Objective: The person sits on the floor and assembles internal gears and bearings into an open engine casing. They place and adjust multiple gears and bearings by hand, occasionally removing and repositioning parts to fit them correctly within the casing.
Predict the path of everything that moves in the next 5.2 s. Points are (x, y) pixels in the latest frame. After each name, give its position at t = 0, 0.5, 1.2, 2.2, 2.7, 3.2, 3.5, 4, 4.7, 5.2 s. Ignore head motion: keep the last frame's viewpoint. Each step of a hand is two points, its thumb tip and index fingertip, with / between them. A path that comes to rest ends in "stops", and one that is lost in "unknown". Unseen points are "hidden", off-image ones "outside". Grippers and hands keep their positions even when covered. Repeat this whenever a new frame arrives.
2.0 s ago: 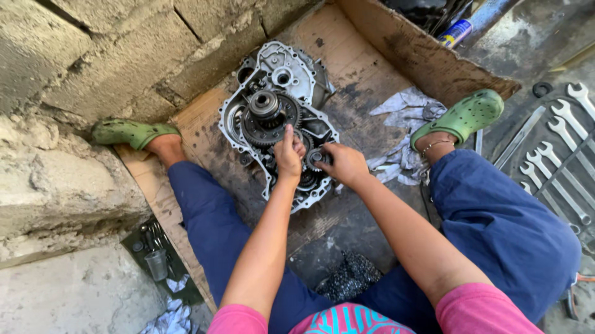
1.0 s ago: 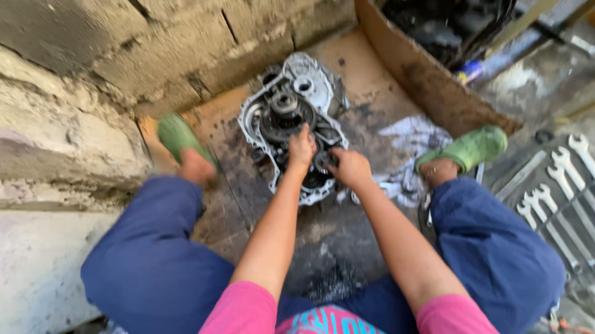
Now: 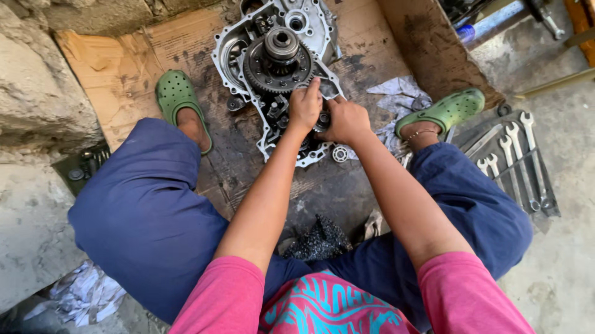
small dark toothed gear: (323, 119) (345, 88) outside outside (448, 0) (455, 36) (448, 30) (445, 37) (447, 39) (425, 37)
left hand: (317, 73)/(320, 98) (321, 69)/(319, 98) (315, 119)/(310, 115) (313, 126)/(309, 121) (316, 89)/(312, 88) outside (303, 21)/(301, 20) (301, 29)/(299, 29) (304, 33)/(300, 29) outside
right hand: (318, 137)/(329, 108) (342, 108)/(354, 81) (426, 0)/(423, 4) outside/(437, 2) outside/(438, 9) (460, 31)/(447, 36) (452, 26)/(445, 34) (449, 32)/(439, 41) (450, 35)/(438, 43) (427, 39)/(419, 51)

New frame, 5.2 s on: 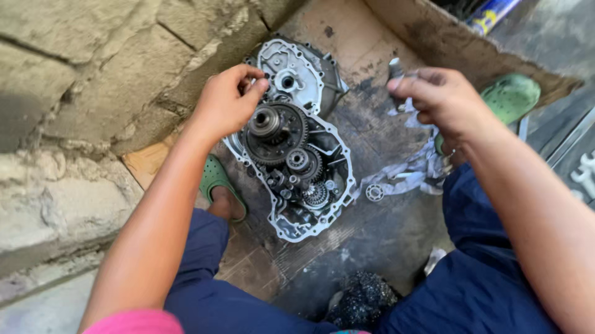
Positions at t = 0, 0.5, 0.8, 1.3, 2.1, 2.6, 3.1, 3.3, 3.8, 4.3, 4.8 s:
small dark toothed gear: (397, 82) (315, 155) (292, 174) (256, 193) (193, 224) (173, 220) (172, 220) (174, 205) (80, 241) (122, 243) (229, 245)
silver ball bearing: (375, 193) (375, 193) (375, 193) (375, 193) (375, 193) (374, 194) (379, 188) (383, 182) (349, 135) (262, 197) (249, 246)
left hand: (265, 88)/(260, 80) (209, 168)/(213, 162) (259, 224)/(230, 150) (260, 228)/(244, 171) (212, 239)/(193, 201) (197, 229)/(176, 195) (195, 231)/(173, 195) (196, 220)/(166, 184) (114, 251)/(69, 211) (142, 251)/(117, 234) (240, 250)/(221, 238)
right hand: (397, 87)/(400, 94) (306, 148)/(311, 148) (331, 157)/(301, 155) (311, 155)/(252, 203) (398, 177)/(391, 181) (365, 205)/(383, 184) (359, 190)/(376, 183) (375, 170)/(375, 177) (356, 140)/(361, 149) (264, 205)/(266, 200) (239, 252)/(253, 250)

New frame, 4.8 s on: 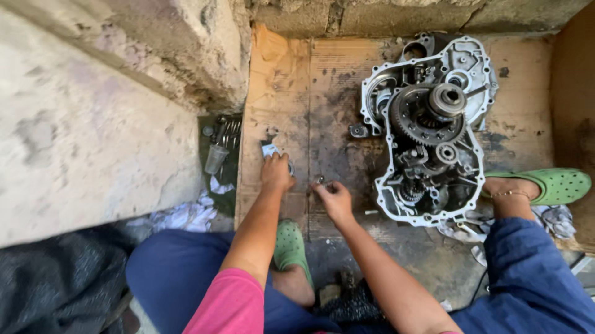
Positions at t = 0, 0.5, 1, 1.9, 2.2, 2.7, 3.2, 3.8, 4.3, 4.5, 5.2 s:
small dark toothed gear: (289, 169) hidden hidden (303, 124) stops
silver ball bearing: (321, 184) (294, 160) (290, 159) (296, 158) stops
flat metal washer: hidden hidden hidden (428, 217) (525, 240) (546, 199) (491, 164) (463, 169) (389, 119) (305, 118) (304, 133)
slim steel gear shaft: (439, 184) (439, 184) (439, 184) (439, 184) (439, 184) (439, 184) (439, 184) (439, 184) (439, 184) (451, 180) (450, 182)
left hand: (295, 180)/(286, 157) (301, 121)/(306, 114) (297, 125)/(300, 118) (438, 148)/(436, 129) (515, 194)/(518, 180) (496, 192)/(498, 189) (472, 165)/(463, 165) (448, 164)/(447, 164) (382, 119)/(383, 116) (298, 122)/(295, 115) (285, 145)/(282, 143)
right hand: (313, 182)/(319, 189) (284, 169)/(301, 154) (282, 171)/(298, 148) (424, 222)/(421, 208) (531, 230)/(525, 215) (557, 205)/(557, 190) (498, 171)/(492, 158) (471, 172)/(468, 165) (486, 162)/(474, 156) (459, 167)/(440, 173) (456, 172)/(451, 179)

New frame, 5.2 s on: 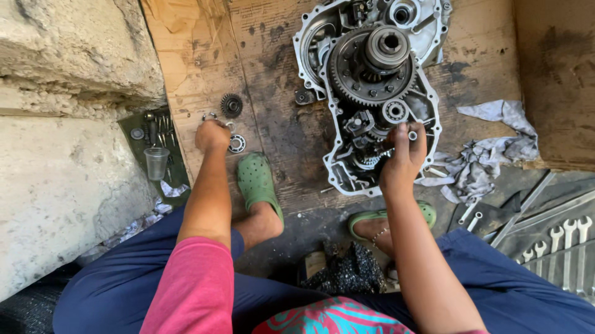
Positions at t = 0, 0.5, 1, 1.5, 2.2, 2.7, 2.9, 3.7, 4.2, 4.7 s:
flat metal washer: (234, 113) (237, 125) stops
slim steel gear shaft: (396, 144) (386, 126) (384, 137) (386, 129) (388, 126) (389, 132) (393, 126) (391, 128) (386, 130) (390, 133)
left hand: (227, 125)/(223, 123) (326, 117)/(308, 111) (332, 124)/(327, 128) (332, 122)/(329, 126) (336, 121)/(331, 123) (335, 121)/(329, 126) (335, 122)/(329, 127) stops
right hand: (403, 128)/(399, 137) (402, 101)/(387, 119) (387, 96)/(398, 126) (385, 88)/(383, 118) (385, 91)/(383, 108) (384, 102)/(400, 119) (393, 101)/(391, 113) (381, 114)/(392, 112) (372, 116)/(378, 123) (407, 100)/(390, 115)

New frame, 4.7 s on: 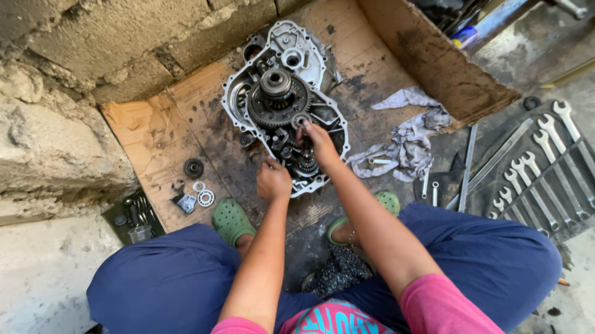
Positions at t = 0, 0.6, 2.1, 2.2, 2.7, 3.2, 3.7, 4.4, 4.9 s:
right hand: (301, 119)/(296, 134) (287, 127)/(293, 136) (282, 123)/(298, 132) (283, 127)/(300, 136) (286, 118)/(292, 131) (286, 119)/(292, 130) (286, 126)/(306, 136) (295, 117)/(293, 130) (289, 125)/(299, 135)

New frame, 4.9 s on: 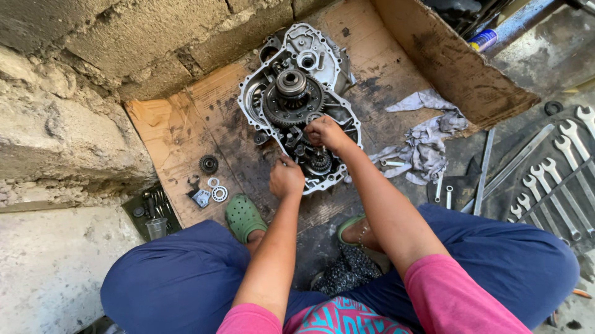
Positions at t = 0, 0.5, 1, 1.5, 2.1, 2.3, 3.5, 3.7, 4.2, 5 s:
left hand: (284, 152)/(285, 163) (284, 152)/(286, 163) (283, 149)/(280, 156) (313, 106)/(320, 116) (324, 104)/(314, 129) (309, 108)/(316, 122) (309, 113)/(298, 136) (312, 113)/(299, 135) (318, 110)/(304, 132) (296, 108)/(295, 136)
right hand: (303, 124)/(312, 134) (305, 124)/(314, 134) (341, 106)/(335, 107) (373, 114)/(368, 119) (380, 121)/(361, 120) (383, 125)/(363, 123) (370, 125)/(358, 128) stops

